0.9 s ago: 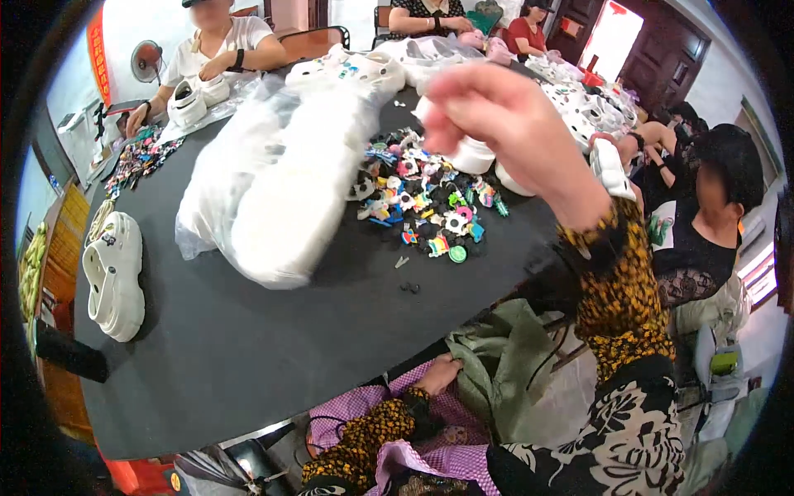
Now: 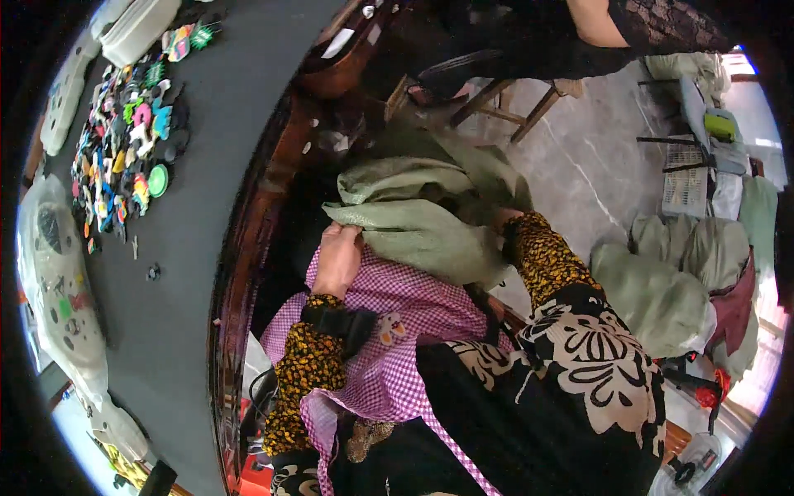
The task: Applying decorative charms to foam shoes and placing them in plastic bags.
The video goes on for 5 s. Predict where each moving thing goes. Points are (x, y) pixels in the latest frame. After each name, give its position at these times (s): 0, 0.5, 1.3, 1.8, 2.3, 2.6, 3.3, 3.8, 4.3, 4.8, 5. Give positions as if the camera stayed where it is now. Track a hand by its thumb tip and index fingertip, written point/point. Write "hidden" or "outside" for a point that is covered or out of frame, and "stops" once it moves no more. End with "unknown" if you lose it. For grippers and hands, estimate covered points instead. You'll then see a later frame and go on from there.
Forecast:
green woven sack: (424, 208) (412, 213) (398, 248) (399, 239) (385, 233) (380, 232) (412, 218) (406, 210) (404, 213) (392, 219) (401, 210)
clear plastic bag with white clog: hidden hidden hidden hidden (441, 211) (460, 204) hidden hidden (36, 209) stops
white clog with starfish charm: hidden hidden hidden hidden hidden hidden hidden (101, 252) (110, 191) (61, 213) (53, 151)
left hand: (358, 220)/(364, 207) (360, 227)/(369, 205) (364, 344)/(353, 274) (354, 329)/(351, 266) (296, 232)/(313, 209) (314, 235)/(323, 220) (342, 227)/(356, 226) (341, 224)/(344, 213) (345, 225)/(352, 220) (336, 234)/(348, 236) (335, 229)/(346, 230)
right hand: (472, 224)/(469, 220) (431, 214)/(429, 212) (416, 218)/(412, 215) (435, 202)/(430, 200) (474, 212)/(468, 208) (527, 210)/(519, 199) unknown

